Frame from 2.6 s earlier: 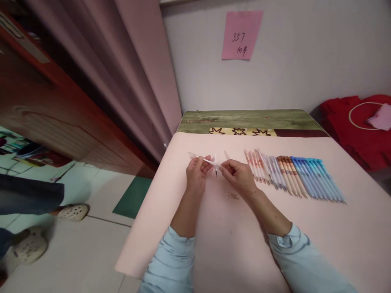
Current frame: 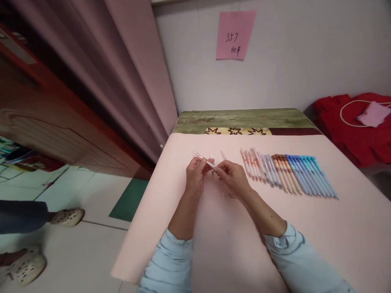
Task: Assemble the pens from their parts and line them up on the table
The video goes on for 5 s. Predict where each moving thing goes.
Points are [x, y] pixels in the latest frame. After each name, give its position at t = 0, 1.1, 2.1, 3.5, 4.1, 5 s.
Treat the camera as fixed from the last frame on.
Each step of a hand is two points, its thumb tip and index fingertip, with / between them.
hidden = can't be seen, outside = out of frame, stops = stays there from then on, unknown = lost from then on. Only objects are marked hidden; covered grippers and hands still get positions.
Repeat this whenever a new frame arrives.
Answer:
pale pink pen: [206, 162] [259, 160] [258, 164] stops
translucent white pen barrel: [210, 161] [210, 161] [201, 164] [200, 160] [194, 159] [190, 159]
thin pen refill: [213, 168] [213, 168] [219, 163] [209, 166] [204, 161] [204, 160]
left hand: [206, 158]/[204, 162] [209, 166]/[205, 163] [201, 170]/[201, 171] [206, 160]/[206, 162] [194, 159]/[196, 159] [192, 157]/[194, 159]
right hand: [213, 169]/[217, 173] [260, 161]/[265, 164] [226, 169]/[229, 171] [216, 169]/[222, 170] [225, 166]/[222, 157] [222, 165]/[222, 164]

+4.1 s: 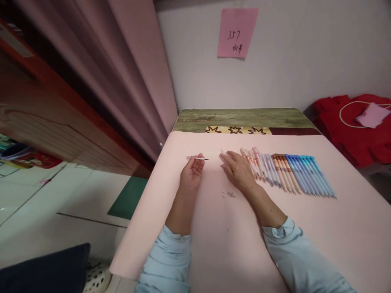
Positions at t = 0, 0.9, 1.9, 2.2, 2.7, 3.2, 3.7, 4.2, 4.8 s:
translucent pink pen grip section: [222, 153] [219, 160] [218, 163] stops
left hand: [194, 157]/[196, 157] [193, 155]/[195, 157] [198, 155]/[197, 158] [197, 155]/[197, 157] [198, 155]/[197, 158] [198, 154]/[197, 158] [205, 155]/[205, 158] stops
right hand: [225, 164]/[222, 155] [222, 163]/[222, 163] [221, 166]/[221, 164] [221, 168]/[220, 165] [221, 167]/[220, 165] [221, 167]/[220, 165] [218, 165]/[218, 166] [215, 167]/[220, 165] [220, 161]/[219, 170]

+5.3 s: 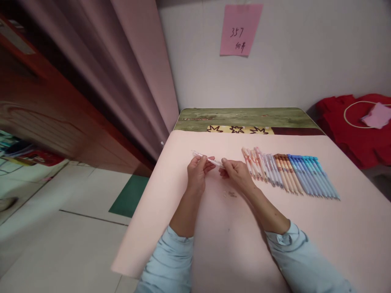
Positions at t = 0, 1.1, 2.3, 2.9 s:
translucent white pen barrel: [204, 157] [205, 157] [207, 156] [261, 158]
right hand: [221, 161]/[220, 171] [215, 168]/[220, 171] [214, 168]/[218, 172] [262, 158]/[269, 165]

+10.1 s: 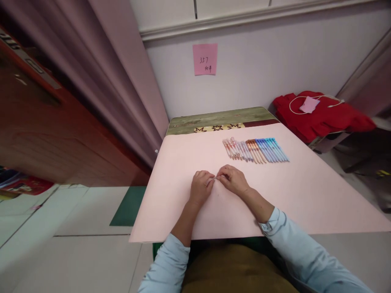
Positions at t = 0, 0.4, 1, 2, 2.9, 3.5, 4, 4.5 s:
left hand: [213, 180]/[215, 178] [212, 179]/[213, 178] [206, 177]/[209, 178] stops
right hand: [219, 177]/[219, 178] [218, 176]/[218, 177] [214, 179]/[209, 176] [215, 182]/[213, 182] [220, 171]/[217, 172] [217, 173]/[217, 174] [215, 176]/[215, 177] [215, 182]/[214, 181]

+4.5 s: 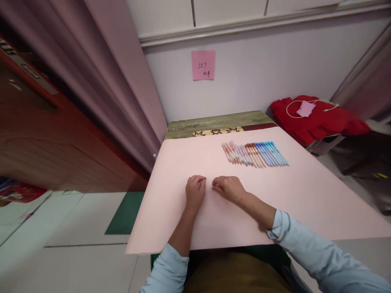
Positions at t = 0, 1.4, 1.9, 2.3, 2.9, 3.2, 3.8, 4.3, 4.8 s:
left hand: [203, 180]/[206, 181] [211, 168]/[213, 171] [214, 170]/[216, 174] [215, 171]/[216, 174] [214, 171]/[216, 174] [212, 170]/[214, 174] [214, 170]/[216, 174] [211, 170]/[213, 173] [247, 194]/[247, 191]

